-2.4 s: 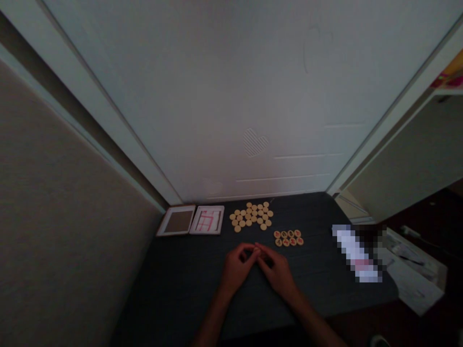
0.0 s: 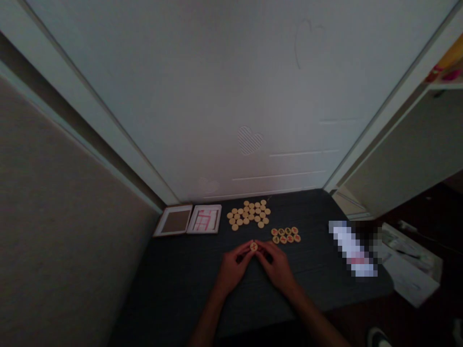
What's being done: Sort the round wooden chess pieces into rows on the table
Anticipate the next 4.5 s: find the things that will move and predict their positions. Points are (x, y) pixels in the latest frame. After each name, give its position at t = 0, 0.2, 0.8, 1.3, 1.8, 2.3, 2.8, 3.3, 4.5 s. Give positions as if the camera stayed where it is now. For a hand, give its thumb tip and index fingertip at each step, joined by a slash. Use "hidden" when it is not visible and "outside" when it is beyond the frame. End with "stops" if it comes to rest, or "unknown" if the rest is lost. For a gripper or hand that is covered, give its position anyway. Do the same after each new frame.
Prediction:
round wooden chess piece: (253, 247) (254, 247) (255, 247) (253, 249) (259, 257) (272, 252) (265, 237) (267, 234) (269, 234)
left hand: (254, 253)/(256, 242) (254, 252)/(256, 242) (252, 251)/(253, 244) (254, 251)/(252, 251) (259, 255)/(260, 259) (272, 251)/(273, 250) (265, 237)/(265, 237) (266, 239)/(269, 236) (237, 235)/(237, 223)
right hand: (257, 254)/(253, 243) (257, 253)/(253, 243) (258, 253)/(253, 242) (256, 258)/(251, 248) (261, 266)/(258, 253) (285, 261)/(281, 252) (282, 252)/(276, 237) (282, 254)/(274, 240) (285, 250)/(281, 240)

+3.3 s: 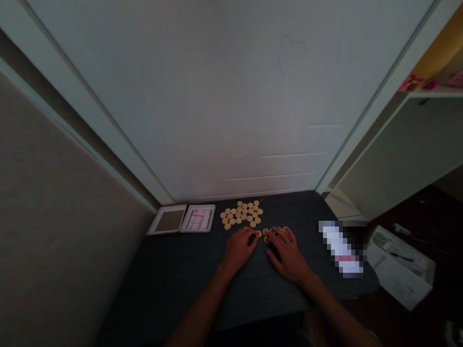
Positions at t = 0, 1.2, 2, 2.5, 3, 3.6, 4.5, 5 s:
round wooden chess piece: (227, 227) (228, 227) (221, 242) (222, 252) (232, 253) (245, 254) (251, 250) (248, 251)
left hand: (257, 238)/(260, 235) (229, 234)/(229, 222) (222, 247)/(223, 245) (222, 257)/(224, 254) (228, 240)/(234, 233) (236, 250)/(240, 244) (246, 249)/(249, 248) (251, 253)/(249, 253)
right hand: (272, 252)/(265, 239) (275, 248)/(271, 239) (235, 250)/(227, 241) (241, 255)/(229, 245) (246, 268)/(236, 258) (248, 258)/(241, 251) (250, 255)/(248, 248) (253, 258)/(245, 249)

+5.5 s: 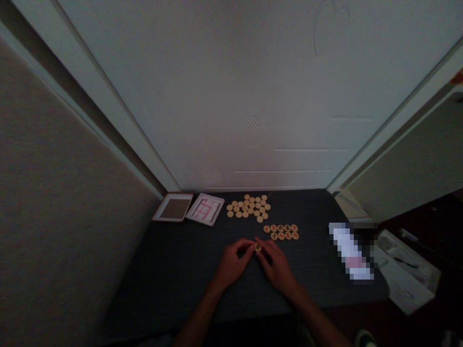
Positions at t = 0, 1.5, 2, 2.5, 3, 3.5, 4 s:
round wooden chess piece: (258, 248) (257, 249) (258, 249) (257, 248) (258, 246) (264, 240) (267, 240)
left hand: (255, 247)/(258, 246) (257, 254)/(259, 248) (258, 252)/(259, 247) (256, 246)/(258, 245) (259, 247)/(261, 244) (266, 241)/(265, 242) (266, 246)/(268, 239)
right hand: (259, 254)/(254, 240) (260, 250)/(258, 249) (264, 248)/(259, 251) (258, 255)/(256, 242) (261, 253)/(257, 240) (274, 250)/(270, 240) (294, 239)/(293, 230)

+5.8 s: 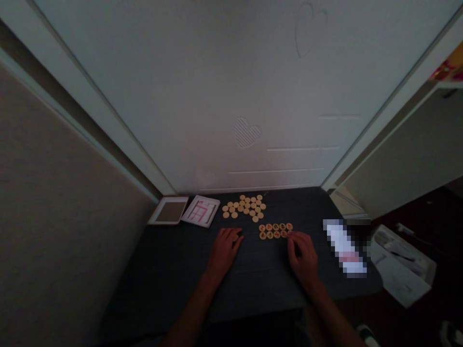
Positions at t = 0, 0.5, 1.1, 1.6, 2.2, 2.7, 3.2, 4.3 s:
round wooden chess piece: (242, 232) (243, 251) (248, 254) (249, 252) (249, 248) (248, 250) (250, 250) (250, 247)
left hand: (241, 238)/(243, 232) (246, 255)/(245, 247) (252, 258)/(250, 253) (248, 255)/(249, 250) (248, 251)/(250, 248) (252, 254)/(249, 249) (248, 248)/(250, 248) (250, 248)/(253, 245)
right hand: (290, 243)/(286, 238) (253, 259)/(246, 251) (252, 260)/(248, 253) (251, 258)/(248, 251) (252, 258)/(247, 249) (252, 260)/(246, 248) (252, 257)/(247, 245) (252, 254)/(248, 243)

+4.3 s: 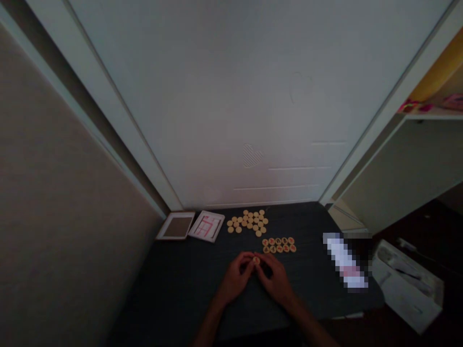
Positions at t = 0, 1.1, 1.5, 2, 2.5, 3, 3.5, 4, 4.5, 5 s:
round wooden chess piece: (256, 260) (256, 261) (256, 260) (254, 262) (256, 261) (253, 258) (255, 245) (259, 243) stops
left hand: (256, 261)/(258, 258) (259, 263)/(260, 259) (259, 263)/(257, 260) (256, 261)/(256, 261) (258, 263)/(257, 260) (255, 258)/(255, 256) (257, 250)/(258, 244) (260, 246)/(261, 240) (260, 226)/(261, 220) (271, 216)/(270, 214)
right hand: (258, 267)/(253, 256) (262, 263)/(257, 256) (262, 262)/(258, 260) (258, 269)/(255, 261) (259, 269)/(255, 260) (273, 276)/(268, 269) (305, 262)/(302, 257) (305, 259)/(302, 254) stops

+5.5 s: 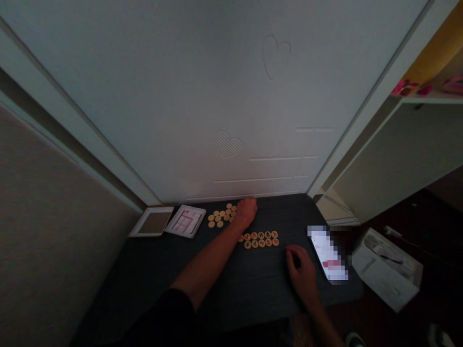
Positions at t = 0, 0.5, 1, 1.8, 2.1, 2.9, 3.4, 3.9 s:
round wooden chess piece: (255, 212) (260, 215) (220, 258) (222, 268) (229, 278) (232, 282) (234, 276) (231, 274)
left hand: (259, 207)/(257, 202) (262, 218)/(263, 214) (222, 264)/(225, 258) (211, 282)/(215, 268) (212, 281)/(216, 269) (232, 289)/(237, 281) (232, 277)/(237, 272) (230, 271)/(233, 269)
right hand: (290, 253)/(286, 249) (291, 254)/(287, 249) (286, 259)/(284, 253) (230, 291)/(219, 273) (237, 297)/(228, 282) (247, 282)/(240, 277) (237, 280)/(233, 274) (233, 281)/(230, 273)

